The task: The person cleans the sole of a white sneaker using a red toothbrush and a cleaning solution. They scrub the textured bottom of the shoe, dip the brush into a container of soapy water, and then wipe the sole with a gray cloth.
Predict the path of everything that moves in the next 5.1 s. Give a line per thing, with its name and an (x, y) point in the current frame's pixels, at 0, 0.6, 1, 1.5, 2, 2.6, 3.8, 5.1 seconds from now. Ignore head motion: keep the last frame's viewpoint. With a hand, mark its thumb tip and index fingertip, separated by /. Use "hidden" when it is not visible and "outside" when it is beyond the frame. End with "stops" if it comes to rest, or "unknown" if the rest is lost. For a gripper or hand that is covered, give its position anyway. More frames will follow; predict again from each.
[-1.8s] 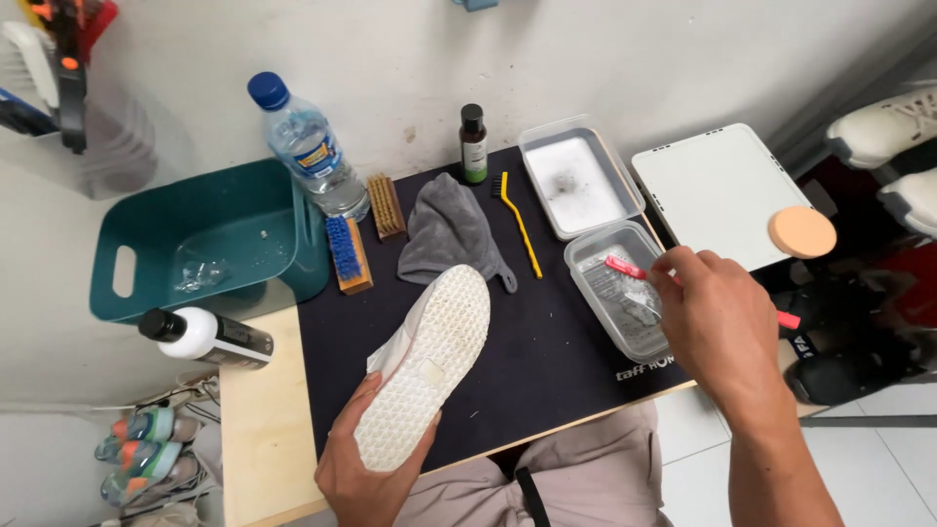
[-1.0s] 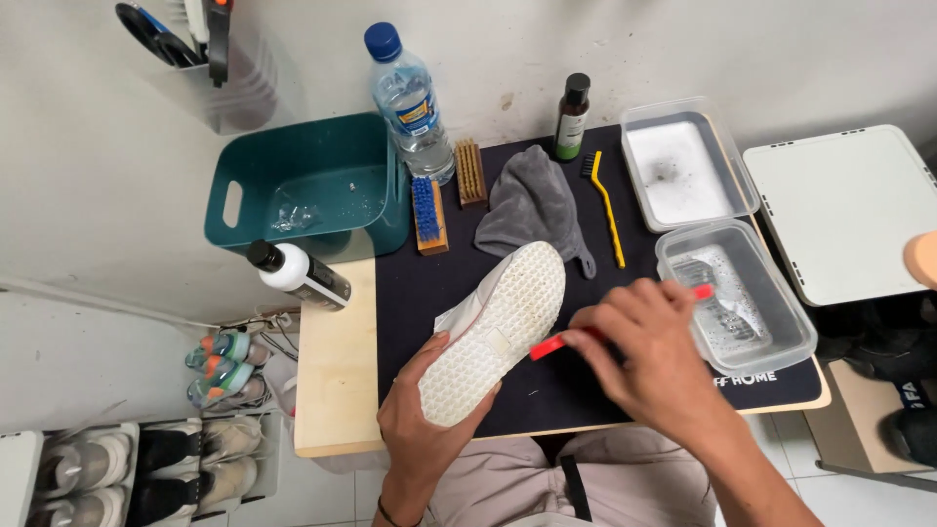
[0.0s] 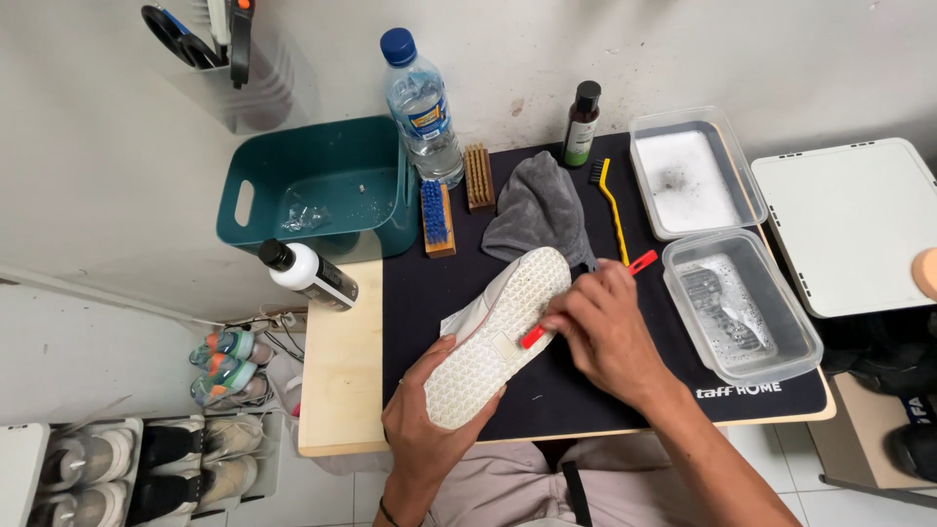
red toothbrush: (589, 299) (575, 313) (565, 314) (559, 321) (573, 332) (576, 323) (562, 335) (589, 355)
right hand: (543, 317)/(553, 316) (529, 331)/(539, 332) (518, 335)/(528, 336) (512, 342)/(528, 345) (522, 347)/(537, 348) (527, 321)/(543, 330) (514, 321)/(536, 335) (548, 334)/(563, 353)

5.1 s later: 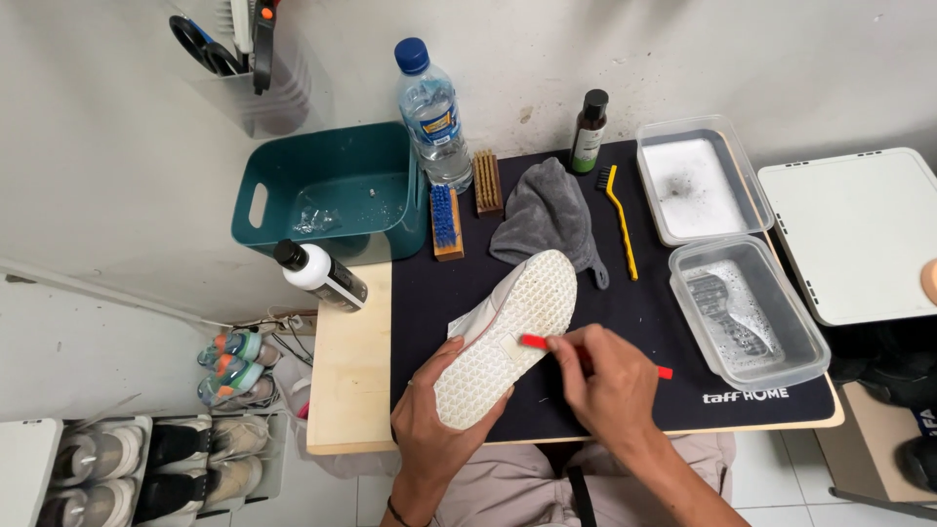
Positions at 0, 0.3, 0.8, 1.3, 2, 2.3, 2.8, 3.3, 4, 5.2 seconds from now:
red toothbrush: (596, 356) (599, 371) (591, 387) (589, 387) (575, 372) (565, 367) (566, 342) (570, 328) (565, 355) (596, 367)
right hand: (555, 335)/(570, 354) (553, 349)/(570, 366) (544, 369)/(561, 384) (543, 369)/(560, 383) (533, 355)/(546, 368) (522, 349)/(536, 364) (520, 326)/(539, 341) (520, 314)/(541, 326) (521, 344)/(538, 358) (547, 352)/(568, 366)

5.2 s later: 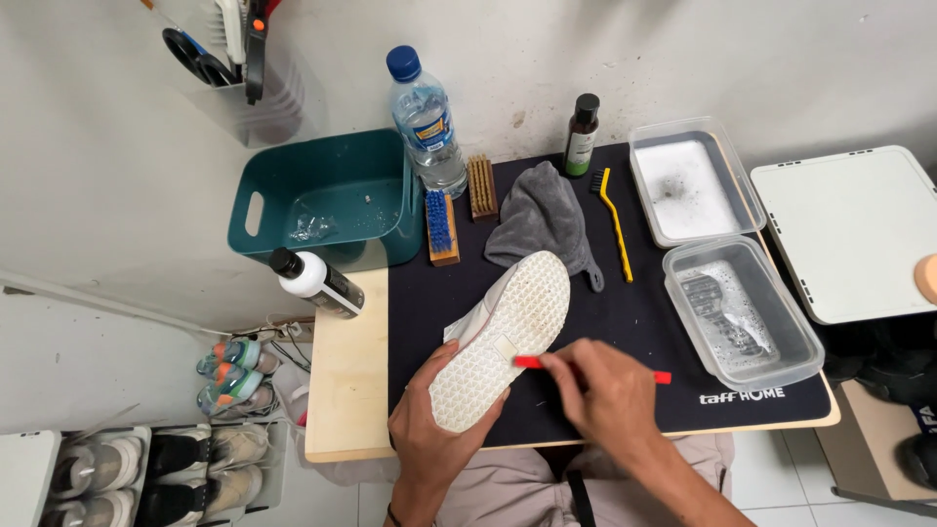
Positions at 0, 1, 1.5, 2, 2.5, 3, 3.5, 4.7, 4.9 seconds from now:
red toothbrush: (591, 369) (592, 351) (575, 331) (561, 328) (567, 327) (571, 328) (584, 348) (598, 351) (575, 359)
right hand: (542, 355)/(563, 368) (552, 334)/(565, 345) (532, 315)/(548, 327) (519, 311)/(536, 325) (522, 312)/(546, 327) (527, 314)/(545, 323) (537, 332)/(557, 346) (556, 333)/(574, 351) (530, 351)/(548, 365)

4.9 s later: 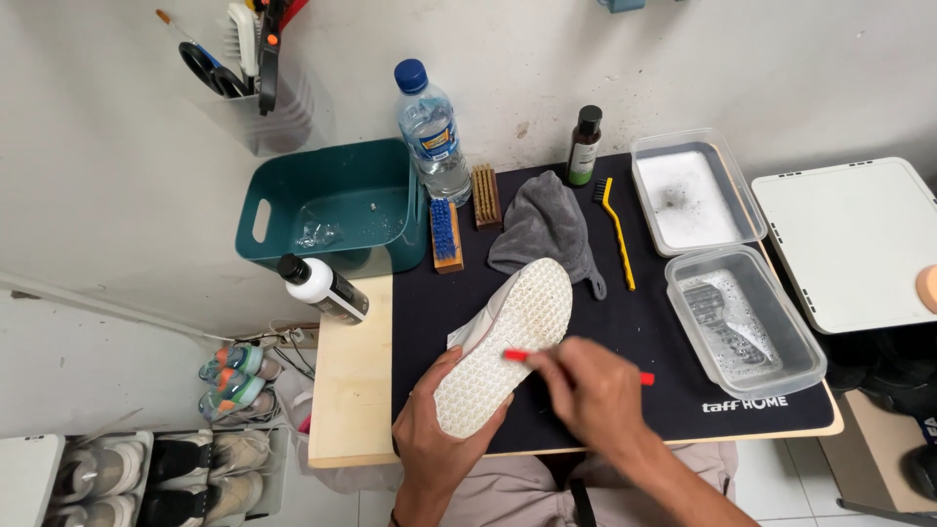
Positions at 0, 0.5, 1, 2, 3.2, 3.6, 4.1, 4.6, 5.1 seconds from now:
red toothbrush: (578, 366) (567, 353) (566, 346) (556, 357) (586, 391) (606, 366) (597, 362) (574, 338) (571, 329)
right hand: (534, 357)/(551, 371) (519, 344)/(549, 362) (520, 334)/(545, 350) (506, 349)/(540, 370) (544, 371)/(562, 387) (562, 345)/(580, 363) (553, 342)/(568, 359) (530, 322)/(553, 343) (526, 313)/(551, 334)

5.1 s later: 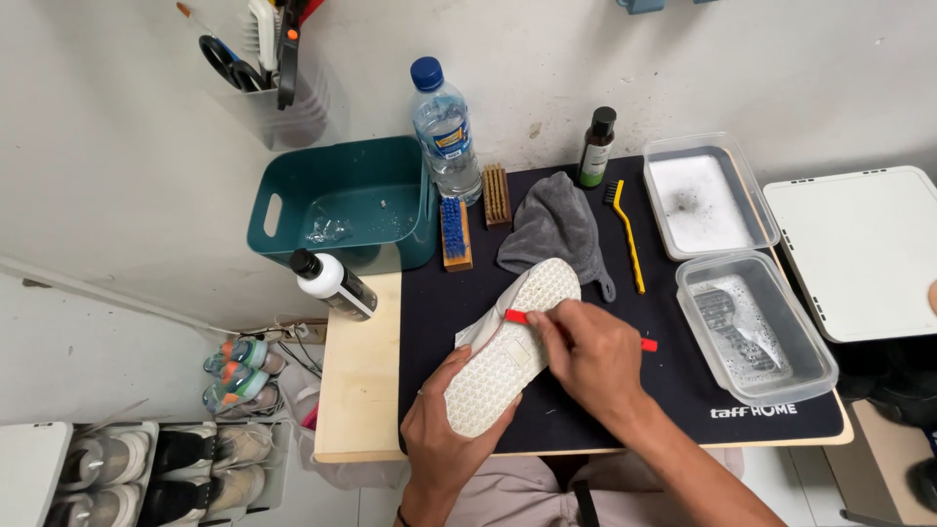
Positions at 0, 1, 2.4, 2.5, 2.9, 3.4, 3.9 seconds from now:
white sneaker: (511, 347) (512, 347) (512, 345) (512, 347) (512, 347) (499, 347) (477, 333)
red toothbrush: (581, 331) (583, 332) (601, 350) (612, 337) (707, 286) (706, 234) (705, 242)
gray cloth: (553, 228) (553, 228) (553, 228) (553, 228) (553, 228) (553, 228) (543, 212)
left hand: (516, 395)/(459, 364) (514, 395)/(460, 362) (514, 396)/(461, 364) (515, 397)/(462, 364) (515, 397)/(461, 360) (508, 406)/(438, 357) (485, 385)/(419, 344)
right hand: (536, 314)/(561, 335) (538, 315)/(564, 336) (548, 363)/(560, 363) (555, 351)/(566, 356) (666, 275)/(670, 266) (696, 227)/(704, 238) (556, 214)/(579, 198)

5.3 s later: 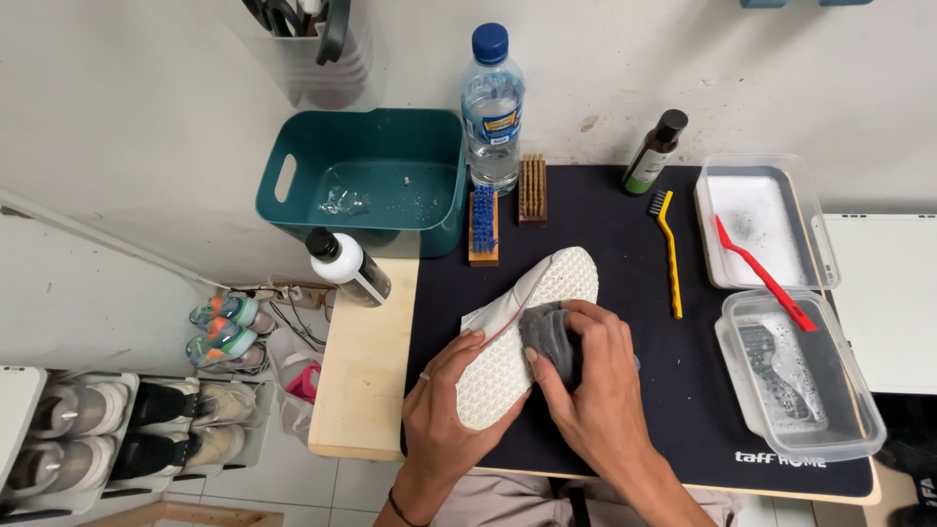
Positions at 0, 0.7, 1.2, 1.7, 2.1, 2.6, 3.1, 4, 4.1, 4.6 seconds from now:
gray cloth: (559, 340) (560, 358) (549, 335) (549, 392) (551, 352) (570, 421) (580, 366) (565, 405) (563, 409) (555, 376)
right hand: (533, 353)/(561, 322) (552, 363)/(551, 339) (532, 348)/(540, 311) (550, 405)/(527, 378) (542, 360)/(533, 328) (566, 421)/(543, 399) (566, 369)/(559, 337) (547, 421)/(525, 396) (553, 413)/(541, 385) (520, 382)/(505, 358)

